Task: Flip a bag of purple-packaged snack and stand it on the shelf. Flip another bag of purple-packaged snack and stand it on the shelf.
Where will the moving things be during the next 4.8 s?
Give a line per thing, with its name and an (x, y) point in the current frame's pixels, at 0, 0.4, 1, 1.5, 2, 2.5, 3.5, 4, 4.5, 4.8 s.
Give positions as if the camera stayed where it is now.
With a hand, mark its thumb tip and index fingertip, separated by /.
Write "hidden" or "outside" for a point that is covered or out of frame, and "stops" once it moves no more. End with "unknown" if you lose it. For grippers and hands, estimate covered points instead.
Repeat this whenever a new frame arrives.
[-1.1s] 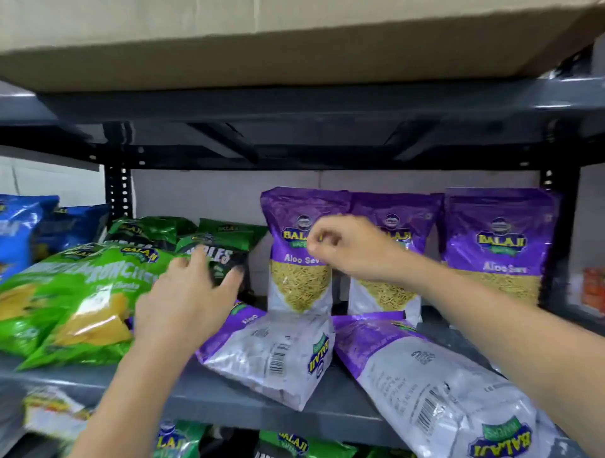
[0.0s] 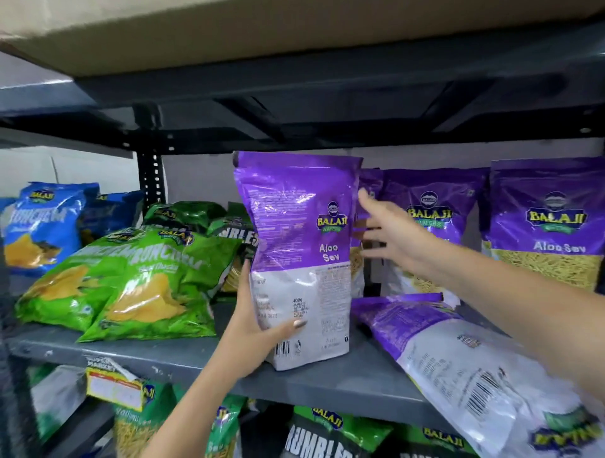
purple Balaji Aloo Sev bag: (302, 262) (301, 259) (308, 256) (325, 266) (310, 256) stops
purple Balaji Aloo Sev bag: (468, 373) (468, 373) (468, 373) (468, 373) (468, 373) (468, 373) (464, 264) (467, 263) (481, 265) (460, 269)
left hand: (303, 324)/(257, 257) (306, 325)/(275, 266) (357, 340)/(316, 284) (332, 323)/(278, 257) (286, 316)/(288, 272) (425, 342)/(449, 339) (474, 406)/(460, 337) (466, 359)/(480, 325) (540, 338)/(431, 265) (485, 318)/(425, 277)
right hand: (354, 194)/(360, 207) (345, 165)/(349, 171) (371, 189)/(329, 238) (350, 273)/(336, 237) (338, 283)/(336, 262) (441, 298)/(469, 305) (513, 199)/(521, 182) (569, 187)/(525, 198) (489, 271)/(450, 266) (489, 306)/(490, 278)

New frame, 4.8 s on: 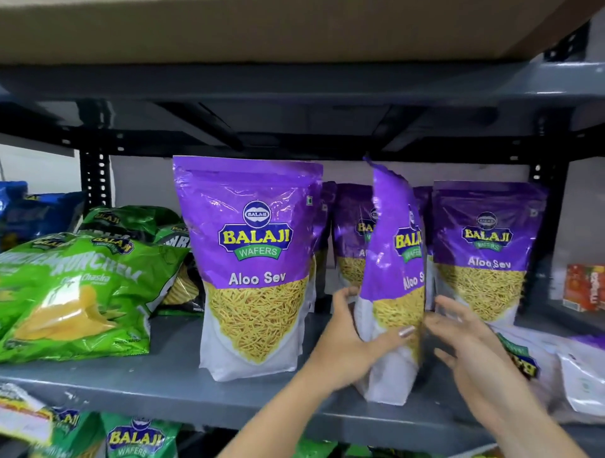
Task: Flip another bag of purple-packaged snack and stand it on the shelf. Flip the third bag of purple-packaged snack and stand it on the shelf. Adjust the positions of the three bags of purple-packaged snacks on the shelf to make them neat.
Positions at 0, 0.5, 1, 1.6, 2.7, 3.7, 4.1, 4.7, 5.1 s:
purple Balaji Aloo Sev bag: (394, 283) (373, 272) (367, 271) (367, 271) (367, 271) (367, 271) (367, 271) (367, 271) (377, 272)
purple Balaji Aloo Sev bag: (560, 370) (560, 370) (560, 370) outside (518, 274) (512, 279) (520, 276) (532, 276) (532, 276)
left hand: (413, 333)/(365, 291) (348, 305)/(340, 289) (486, 318)/(492, 276) (559, 339)/(512, 343) (593, 376)/(516, 301) (509, 328)/(481, 315) (500, 329)/(477, 311) (412, 363)/(395, 289) (346, 368)/(341, 282)
right hand: (421, 320)/(425, 292) (390, 332)/(415, 293) (603, 321)/(599, 313) outside outside/(576, 298) (590, 228)/(568, 241) (599, 220)/(595, 208) (440, 299)/(447, 281) (399, 317)/(404, 289)

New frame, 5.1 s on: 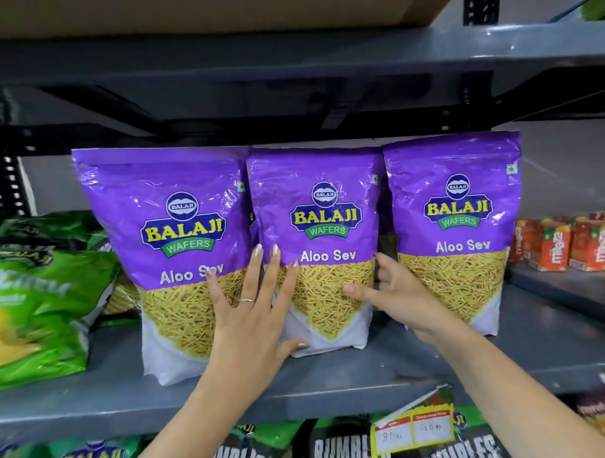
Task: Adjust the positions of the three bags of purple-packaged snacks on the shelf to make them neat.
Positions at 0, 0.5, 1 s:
left hand: (297, 349)/(284, 266) (271, 307)/(242, 251) (159, 269)/(169, 268)
right hand: (342, 292)/(347, 264) (354, 294)/(382, 254) (212, 315)/(241, 298)

